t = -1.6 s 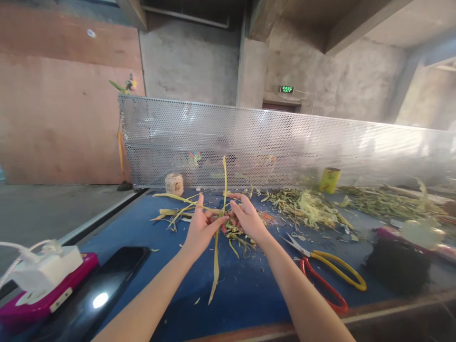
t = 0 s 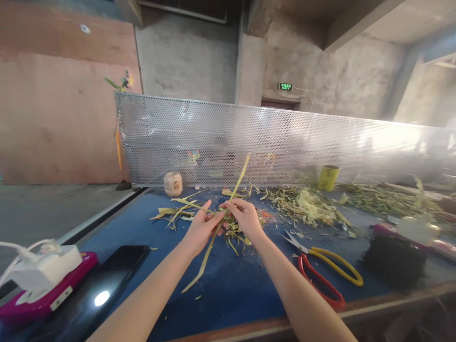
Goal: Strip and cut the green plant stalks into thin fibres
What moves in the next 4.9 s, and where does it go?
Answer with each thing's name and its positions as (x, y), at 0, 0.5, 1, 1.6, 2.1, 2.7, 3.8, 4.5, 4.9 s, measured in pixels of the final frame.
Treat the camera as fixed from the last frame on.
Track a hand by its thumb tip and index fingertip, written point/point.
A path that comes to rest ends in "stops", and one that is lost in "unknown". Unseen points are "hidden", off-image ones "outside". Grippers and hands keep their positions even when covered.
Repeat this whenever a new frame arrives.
left hand: (226, 212)/(209, 200) (218, 209)/(199, 193) (218, 209)/(196, 194) (216, 208)/(198, 195) (219, 210)/(198, 193) (224, 221)/(216, 209) (214, 211)/(201, 202) (219, 212)/(200, 192) (219, 213)/(199, 194)
right hand: (227, 203)/(220, 207) (223, 206)/(223, 211) (220, 208)/(220, 215) (220, 208)/(224, 217) (221, 209)/(225, 218) (223, 211)/(225, 212) (218, 229)/(212, 225) (222, 208)/(225, 210) (231, 200)/(224, 204)

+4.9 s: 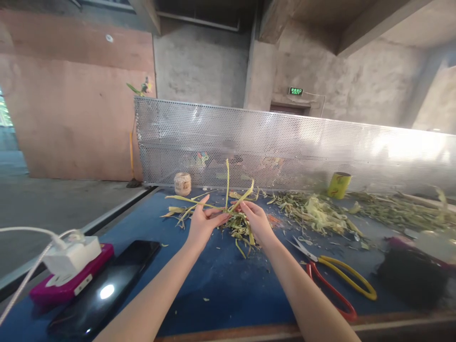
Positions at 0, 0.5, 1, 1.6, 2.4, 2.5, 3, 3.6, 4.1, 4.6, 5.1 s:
right hand: (240, 203)/(233, 206) (255, 195)/(251, 197) (261, 193)/(263, 192) (260, 192)/(255, 199) (245, 206)/(242, 207) (243, 207)/(239, 208) (253, 200)/(251, 201) (261, 202)/(259, 196) (237, 215)/(233, 206) (230, 220)/(226, 210) (236, 220)/(234, 204)

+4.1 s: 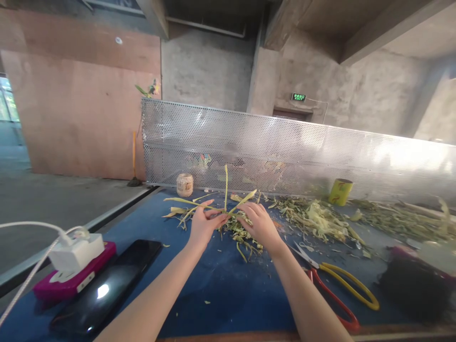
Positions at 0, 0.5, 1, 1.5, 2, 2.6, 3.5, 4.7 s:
bunch of yellow-green plant strips: (226, 212) (225, 212) (230, 213) (232, 215) (226, 217) (230, 216) (238, 222) (237, 222)
left hand: (228, 214)/(214, 201) (228, 215)/(216, 199) (230, 218)/(218, 200) (232, 219)/(222, 202) (235, 228)/(226, 204) (237, 221)/(242, 214) (240, 226)/(246, 218) (237, 225)/(243, 225)
right hand: (240, 217)/(236, 209) (233, 223)/(229, 212) (239, 223)/(237, 206) (241, 207)/(241, 205) (234, 223)/(219, 216) (236, 221)/(227, 211) (245, 217)/(251, 223) (235, 226)/(245, 215)

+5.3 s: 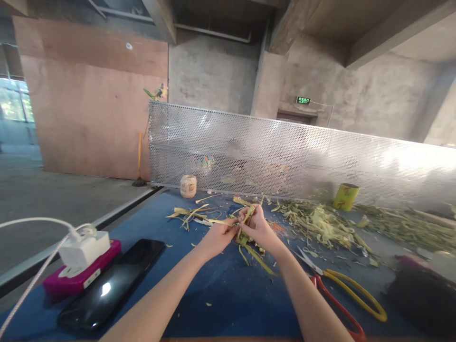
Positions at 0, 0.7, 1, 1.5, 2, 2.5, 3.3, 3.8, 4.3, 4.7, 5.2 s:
bunch of yellow-green plant strips: (239, 224) (238, 224) (238, 220) (238, 222) (233, 225) (230, 224) (227, 216) (221, 212) (227, 217) (236, 225) (241, 226)
left hand: (241, 226)/(247, 224) (238, 223)/(244, 219) (236, 220)/(242, 216) (236, 221)/(240, 216) (235, 218)/(239, 219) (231, 216)/(235, 217) (220, 211)/(222, 205) (213, 205)/(213, 202) (221, 207)/(223, 204) (235, 216)/(232, 209) (243, 226)/(241, 213)
right hand: (240, 225)/(249, 215) (237, 226)/(247, 211) (238, 222)/(241, 199) (242, 218)/(242, 217) (236, 224)/(229, 220) (234, 231)/(224, 216) (236, 233)/(237, 241) (241, 254)/(246, 271) (232, 237)/(232, 251) (238, 213)/(236, 221) (243, 212)/(238, 217)

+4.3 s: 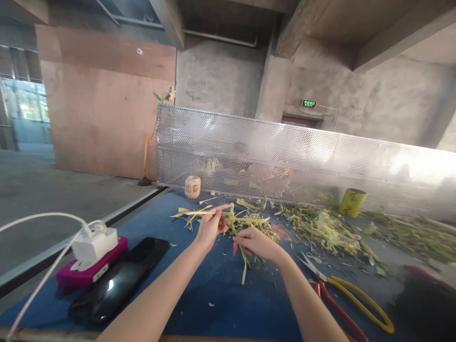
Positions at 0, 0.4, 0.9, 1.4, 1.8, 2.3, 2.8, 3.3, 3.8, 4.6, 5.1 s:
bunch of yellow-green plant strips: (232, 219) (240, 227) (245, 228) (239, 224) (238, 223) (238, 220) (239, 220) (244, 219) (247, 218) (238, 213) (239, 222)
left hand: (226, 209)/(228, 206) (240, 218)/(237, 211) (247, 228)/(245, 216) (242, 222)/(232, 206) (237, 218)/(228, 203) (233, 214)/(229, 203) (235, 216)/(223, 197) (249, 236)/(227, 208) (252, 242)/(229, 209) (237, 216)/(219, 195) (239, 218)/(231, 203)
right hand: (235, 239)/(236, 253) (242, 215)/(240, 223) (247, 215)/(243, 219) (244, 221)/(248, 237) (245, 217)/(244, 228) (241, 219)/(235, 222) (244, 215)/(244, 220) (244, 216)/(245, 217) (251, 209)/(244, 213) (240, 221)/(235, 208) (244, 219)/(238, 219)

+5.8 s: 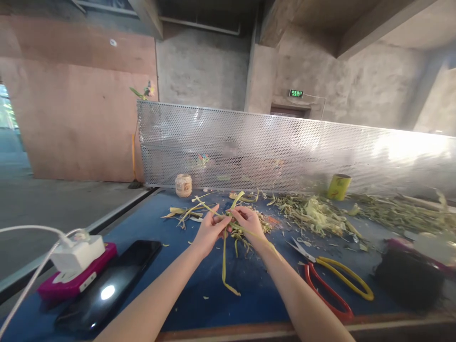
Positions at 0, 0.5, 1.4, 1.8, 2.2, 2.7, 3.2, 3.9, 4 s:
bunch of yellow-green plant strips: (229, 217) (227, 214) (226, 215) (232, 214) (231, 209) (237, 208) (233, 206) stops
left hand: (232, 216)/(218, 204) (221, 210)/(199, 197) (226, 213)/(200, 198) (228, 212)/(212, 198) (226, 207)/(210, 196) (236, 217)/(213, 198) (234, 219)/(214, 201) (235, 209)/(203, 195) (233, 208)/(201, 196)
right hand: (231, 211)/(228, 213) (231, 212)/(228, 221) (226, 214)/(228, 222) (231, 212)/(234, 222) (233, 205)/(232, 214) (234, 208)/(239, 211) (234, 202)/(231, 207) (236, 207)/(230, 202) (234, 208)/(229, 203)

